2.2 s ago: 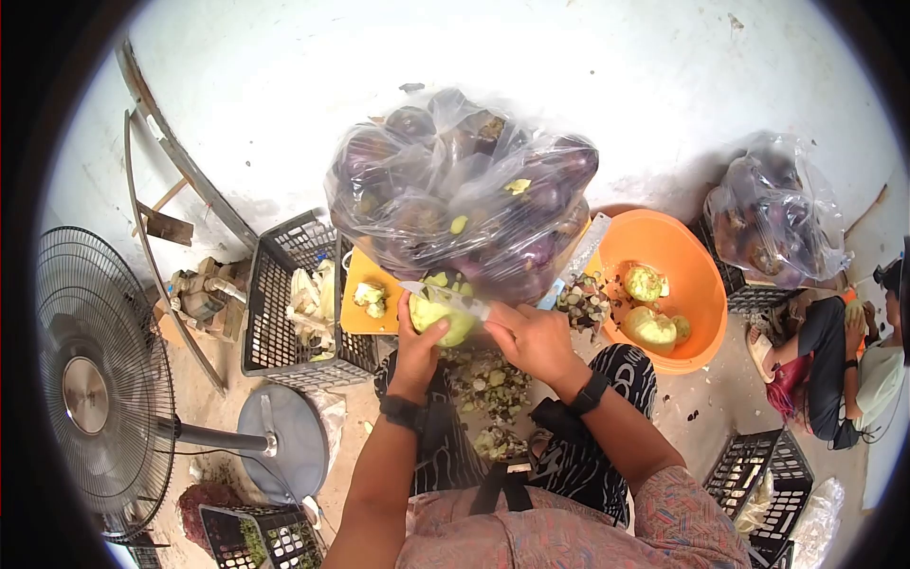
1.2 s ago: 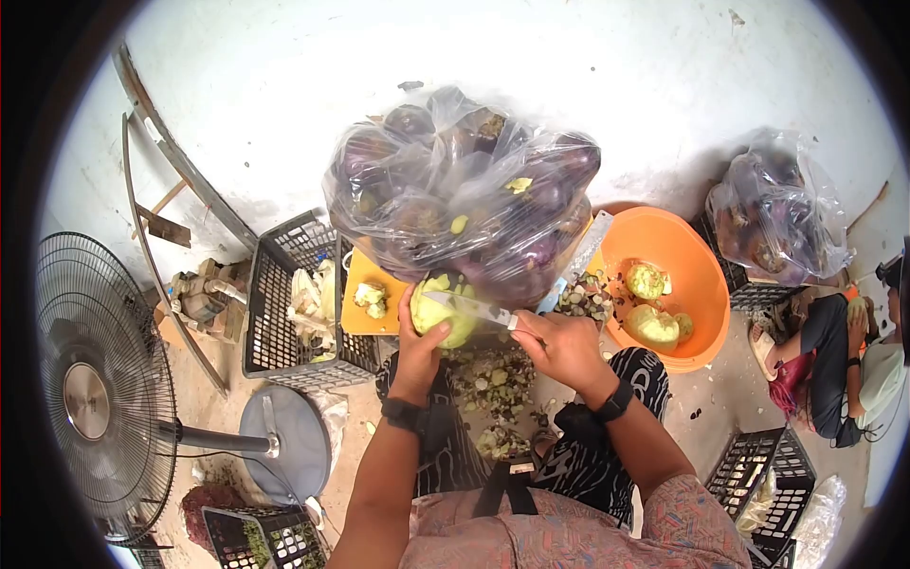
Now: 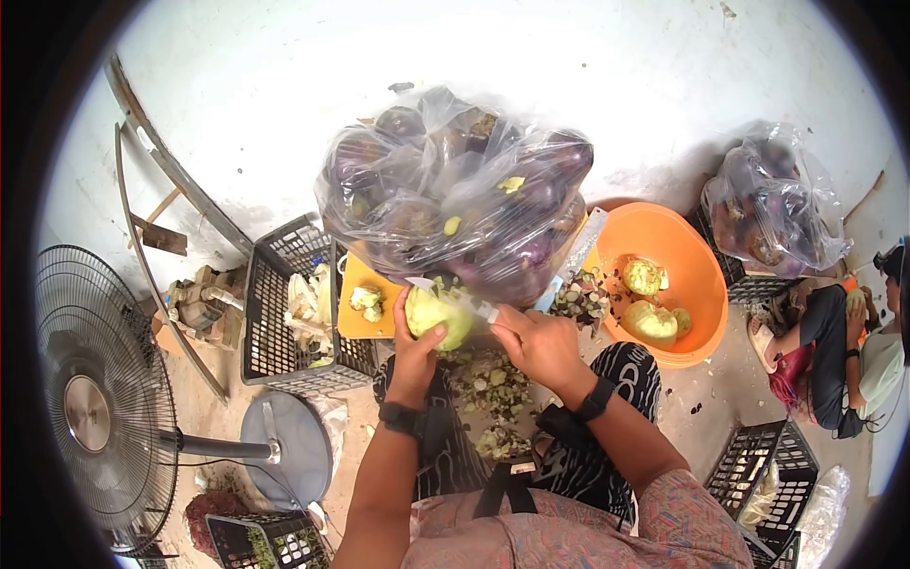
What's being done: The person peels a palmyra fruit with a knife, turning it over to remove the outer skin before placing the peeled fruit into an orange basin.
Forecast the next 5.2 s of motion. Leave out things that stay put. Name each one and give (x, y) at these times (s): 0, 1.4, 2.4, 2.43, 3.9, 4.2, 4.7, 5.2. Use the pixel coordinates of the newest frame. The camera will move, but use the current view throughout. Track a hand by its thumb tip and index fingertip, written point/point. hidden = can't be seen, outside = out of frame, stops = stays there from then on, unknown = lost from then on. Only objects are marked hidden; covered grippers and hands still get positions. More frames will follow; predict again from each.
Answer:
small steel paring knife: (469, 304) (459, 288) (467, 310) (466, 310) (466, 313) (459, 303) (467, 305) (456, 286)
left hand: (441, 327)/(412, 285) (441, 325)/(415, 286) (424, 320)/(410, 286) (424, 320)/(410, 285) (419, 318)/(410, 288) (427, 322)/(412, 288) (421, 319)/(411, 287) (430, 322)/(412, 286)
right hand: (495, 329)/(504, 314) (480, 312)/(492, 308) (491, 332)/(497, 316) (489, 331)/(495, 316) (489, 335)/(497, 322) (478, 326)/(487, 308) (487, 327)/(493, 313) (479, 309)/(482, 304)

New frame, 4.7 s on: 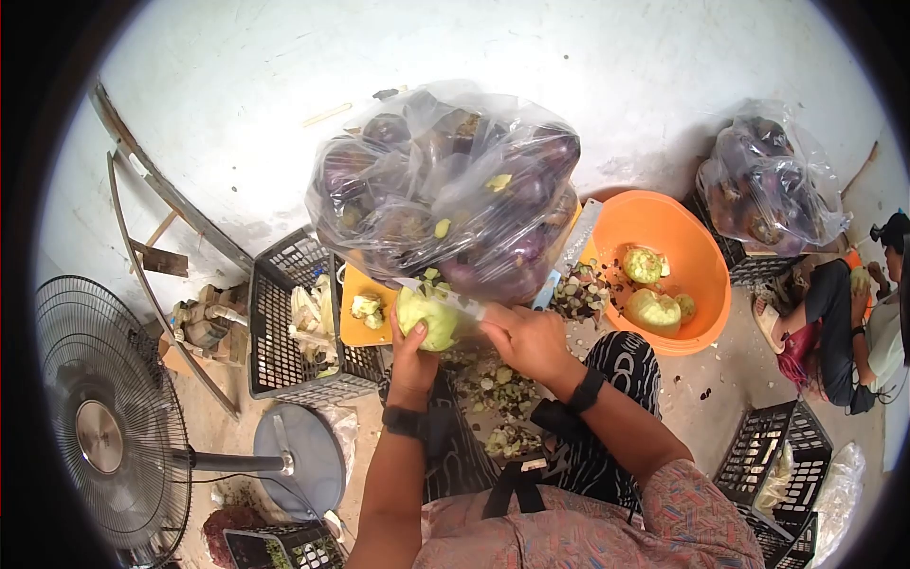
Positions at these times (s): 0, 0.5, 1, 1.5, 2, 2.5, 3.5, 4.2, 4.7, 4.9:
small steel paring knife: (462, 306) (450, 288) (464, 309) (466, 302) (468, 304) (464, 304) (472, 307) (472, 307) (471, 304) (464, 298)
right hand: (484, 326)/(489, 312) (474, 309)/(477, 304) (489, 329)/(494, 320) (488, 325)/(492, 314) (490, 325)/(494, 319) (485, 323)/(493, 322) (493, 327)/(498, 326) (494, 323)/(492, 312) (494, 320)/(498, 312) (484, 318)/(495, 312)

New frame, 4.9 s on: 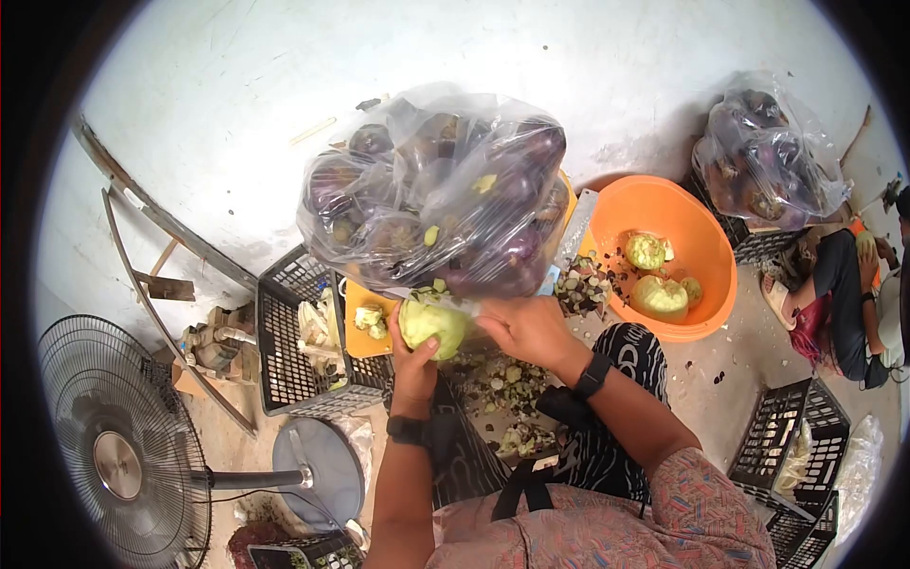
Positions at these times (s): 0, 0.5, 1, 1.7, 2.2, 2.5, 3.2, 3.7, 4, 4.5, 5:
partly peeled green and purple palmyra fruit: (434, 324) (433, 322) (436, 322) (436, 324) (437, 320) (424, 317) (429, 313) stops
small steel paring knife: (458, 304) (463, 290) (477, 313) (457, 305) (517, 272) (505, 278) (456, 286) (483, 266) (458, 301) (456, 296) (460, 284)
left hand: (433, 338)/(405, 299) (431, 337)/(406, 299) (436, 338)/(405, 299) (442, 339)/(407, 299) (440, 339)/(405, 299) (412, 336)/(408, 299) (421, 333)/(409, 292) (412, 333)/(410, 296) (413, 333)/(411, 297) (414, 331)/(409, 294) (430, 335)/(391, 294)
right hand: (479, 323)/(490, 315) (481, 308)/(491, 307) (503, 330)/(504, 321) (484, 321)/(481, 301) (524, 305)/(516, 287) (517, 311)/(516, 304) (460, 311)/(461, 299) (481, 293)/(490, 291) (461, 330)/(464, 312) (458, 324)/(464, 307) (463, 311)/(466, 303)

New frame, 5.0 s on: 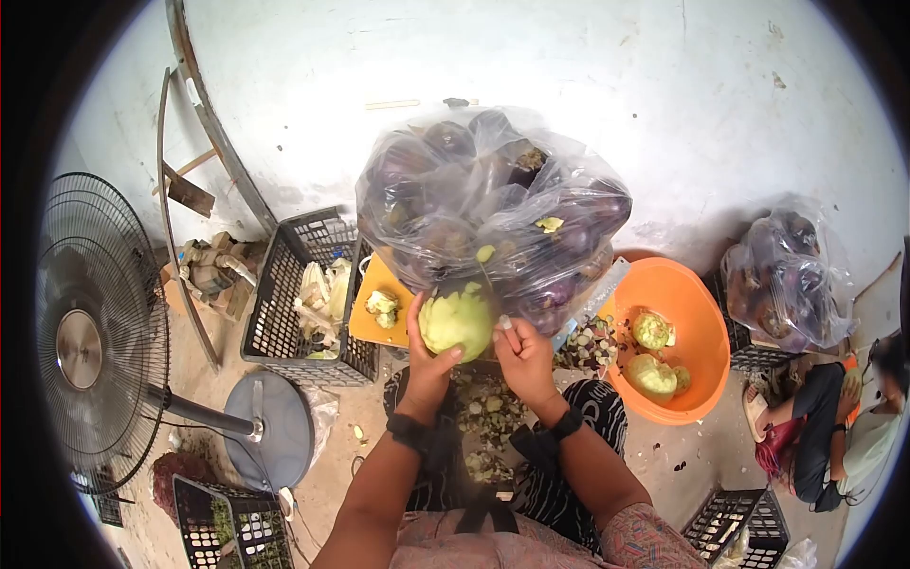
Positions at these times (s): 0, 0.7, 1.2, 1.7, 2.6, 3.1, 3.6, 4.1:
small steel paring knife: (498, 307) (503, 306) (492, 356) (480, 354) (481, 346) (474, 347) (484, 343) (477, 339)
left hand: (459, 346)/(428, 293) (454, 341)/(427, 297) (467, 353)/(425, 293) (477, 354)/(425, 292) stops
right hand: (492, 334)/(496, 327) (503, 332)/(505, 324) (520, 377)/(516, 354) (508, 376)/(506, 352) (508, 366)/(508, 343) (501, 368)/(499, 344) (511, 363)/(509, 341) (506, 361)/(504, 335)

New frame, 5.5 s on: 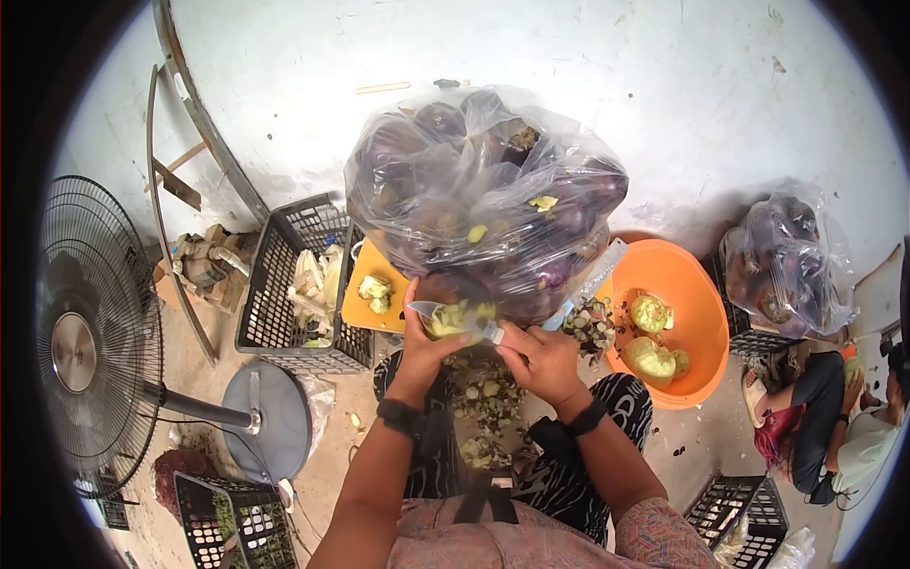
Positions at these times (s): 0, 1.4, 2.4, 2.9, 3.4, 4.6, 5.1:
partly peeled green and purple palmyra fruit: (454, 307) (452, 307) (419, 312) stops
small steel paring knife: (473, 326) (472, 331) (423, 322) (496, 322) (443, 332) (433, 318) (446, 322)
left hand: (468, 337)/(420, 279) (451, 331)/(417, 281) (373, 301)/(409, 289) (383, 309)/(409, 289) stops
right hand: (501, 348)/(500, 323) (499, 357)/(500, 330) (448, 351)/(452, 326) (513, 362)/(518, 338) (465, 367)/(471, 338) (450, 351)/(456, 323) (459, 356)/(467, 328)

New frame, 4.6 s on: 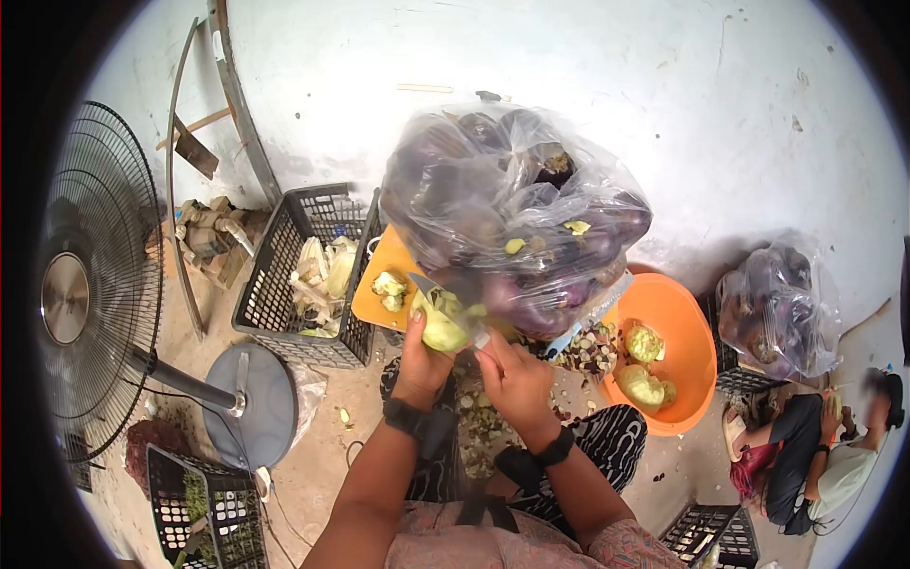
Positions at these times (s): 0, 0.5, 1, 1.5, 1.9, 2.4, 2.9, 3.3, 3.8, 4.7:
small steel paring knife: (466, 321) (477, 327) (475, 324) (497, 315) (466, 338) (460, 328) (464, 324) (470, 331) (470, 316) (457, 338)
right hand: (478, 356)/(489, 329) (485, 361)/(496, 336) (482, 360)/(490, 338) (505, 344)/(507, 327) (480, 373)/(488, 346) (471, 361)/(480, 335) (473, 358)/(481, 333) (478, 366)/(485, 344) (475, 351)/(478, 341) (471, 372)/(479, 353)

